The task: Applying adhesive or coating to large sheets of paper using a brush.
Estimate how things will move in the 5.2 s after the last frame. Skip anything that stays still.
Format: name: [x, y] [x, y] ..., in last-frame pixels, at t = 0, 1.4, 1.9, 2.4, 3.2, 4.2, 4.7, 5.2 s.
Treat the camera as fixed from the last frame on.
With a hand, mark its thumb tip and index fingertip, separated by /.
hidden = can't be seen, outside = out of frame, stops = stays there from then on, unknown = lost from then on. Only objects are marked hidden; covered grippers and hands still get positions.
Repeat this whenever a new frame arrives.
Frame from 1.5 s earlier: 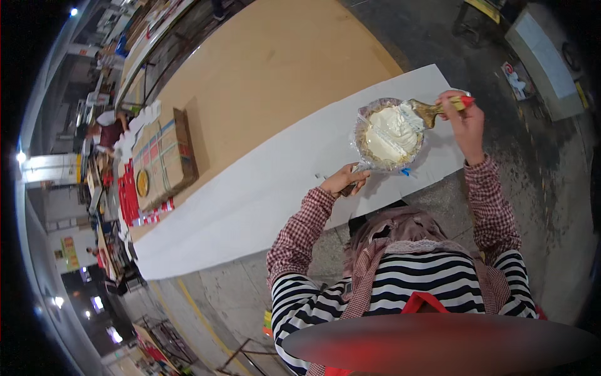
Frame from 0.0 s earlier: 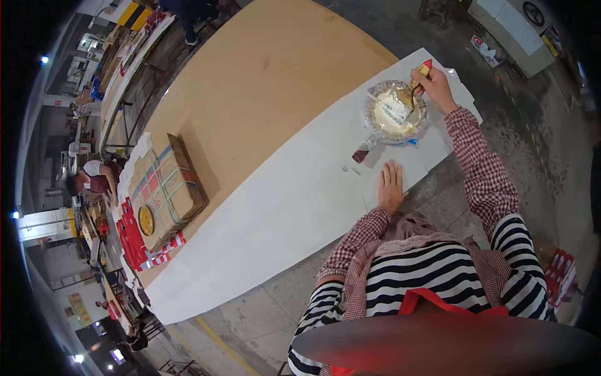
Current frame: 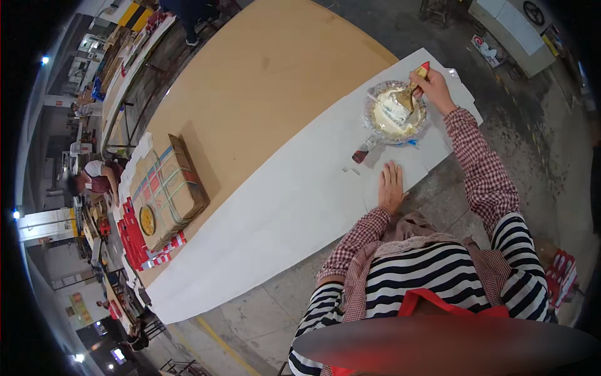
wooden glue brush with red-tipped handle: [408, 96] [484, 180] [446, 190] [440, 186] [442, 182] [457, 169] [460, 168] [462, 167]
left hand: [407, 192]/[398, 165] [390, 182]/[392, 160] [383, 188]/[390, 165] stops
right hand: [410, 73]/[412, 79] [503, 192]/[497, 186] [455, 195]/[452, 195] [445, 188]/[444, 189] [448, 185]/[445, 185] [463, 170]/[460, 170] [468, 167]/[464, 168] [475, 164]/[471, 164]

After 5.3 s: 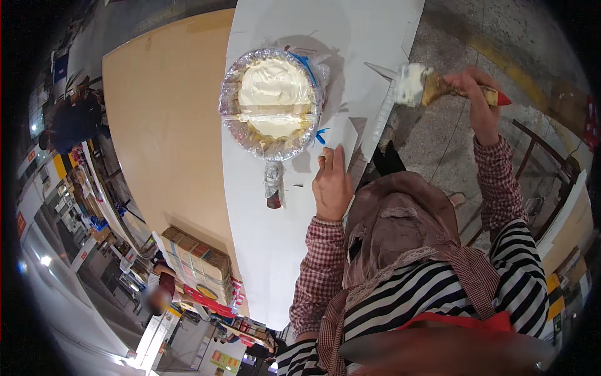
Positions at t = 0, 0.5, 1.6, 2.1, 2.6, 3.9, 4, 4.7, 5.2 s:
wooden glue brush with red-tipped handle: [441, 87] [439, 115] [411, 192] [414, 194] [393, 192] [384, 215] [378, 214] [384, 238] [385, 230]
left hand: [343, 173]/[338, 146] [343, 171]/[338, 146] [349, 159]/[339, 140] [350, 205]/[317, 190] [328, 216]/[315, 196] [320, 232]/[305, 215] [319, 233]/[305, 215] [330, 226]/[308, 212] [318, 240]/[296, 226]
right hand: [462, 81]/[453, 80] [456, 109]/[448, 108] [424, 196]/[423, 197] [428, 199]/[425, 197] [399, 197]/[395, 192] [391, 216]/[387, 216] [385, 216]/[380, 216] [392, 240]/[389, 238] [395, 231]/[391, 233]

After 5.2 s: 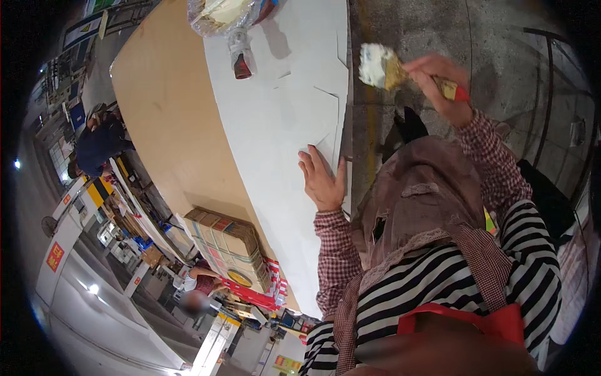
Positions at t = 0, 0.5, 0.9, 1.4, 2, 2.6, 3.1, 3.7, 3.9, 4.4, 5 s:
wooden glue brush with red-tipped handle: [404, 73] [389, 93] [384, 108] [408, 134] [386, 143] [401, 167] [388, 164] [378, 169] [388, 189] [393, 193] [379, 197]
left hand: [341, 160]/[308, 146] [335, 158]/[310, 146] [341, 157]/[312, 142] [356, 167]/[315, 160] [333, 182]/[311, 164] [353, 170]/[312, 160] [339, 195]/[311, 179] [339, 196]/[316, 177] [346, 192]/[318, 176] [349, 201]/[314, 193] [339, 211]/[316, 194]
right hand: [419, 73]/[413, 73] [400, 98]/[397, 97] [394, 108]/[390, 107] [420, 135]/[416, 133] [392, 143]/[390, 140] [411, 167]/[406, 164] [396, 166]/[392, 164] [383, 171]/[383, 171] [396, 191]/[395, 190] [401, 193]/[397, 193] [384, 197]/[383, 197]

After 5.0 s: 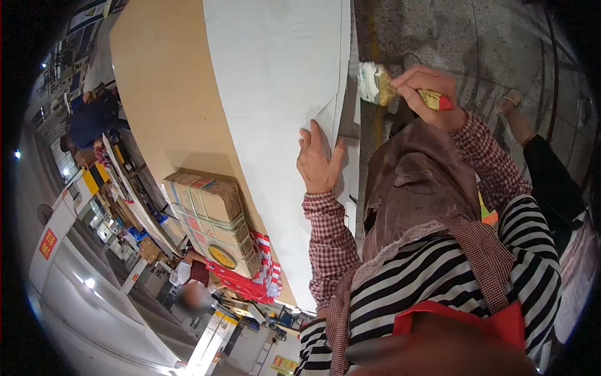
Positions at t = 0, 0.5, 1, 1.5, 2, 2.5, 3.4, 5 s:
wooden glue brush with red-tipped handle: [395, 89] [414, 118] [401, 111] [393, 123] [409, 149] [397, 149] [402, 182] [408, 213]
left hand: [342, 141]/[312, 122] [355, 134]/[316, 118] [346, 164]/[311, 151] [345, 165]/[315, 150] [359, 156]/[315, 148] [348, 188]/[317, 172] [357, 178]/[322, 168] [364, 195]/[331, 190]
right hand: [403, 90]/[401, 89] [427, 117]/[421, 116] [410, 114]/[407, 114] [401, 125]/[397, 123] [421, 150]/[416, 151] [404, 153]/[402, 152] [411, 183]/[408, 184] [420, 214]/[416, 212]

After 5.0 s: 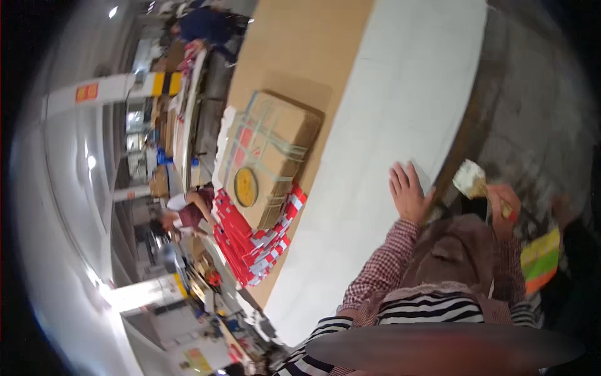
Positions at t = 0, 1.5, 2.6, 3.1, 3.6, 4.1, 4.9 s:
wooden glue brush with red-tipped handle: [484, 190] [492, 204] [506, 223] [282, 195] [451, 256] [495, 214] [505, 220]
right hand: [494, 193]/[491, 190] [511, 208]/[504, 203] [521, 231]/[518, 219] [277, 189]/[221, 178] [452, 266]/[459, 253] [514, 219]/[504, 214] [526, 225]/[517, 216]

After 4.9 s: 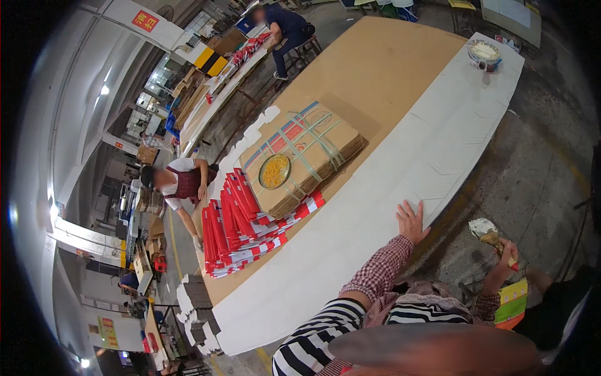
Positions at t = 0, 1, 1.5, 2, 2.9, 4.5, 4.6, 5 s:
wooden glue brush with red-tipped handle: [494, 242] [491, 238] [491, 238] [487, 238] [472, 228] [458, 218] [459, 216] [462, 212]
right hand: [510, 244]/[503, 240] [507, 238]/[501, 237] [507, 239]/[501, 237] [503, 239]/[497, 238] [481, 230]/[477, 229] [463, 215]/[460, 218] [464, 214]/[462, 217] [467, 210]/[464, 213]

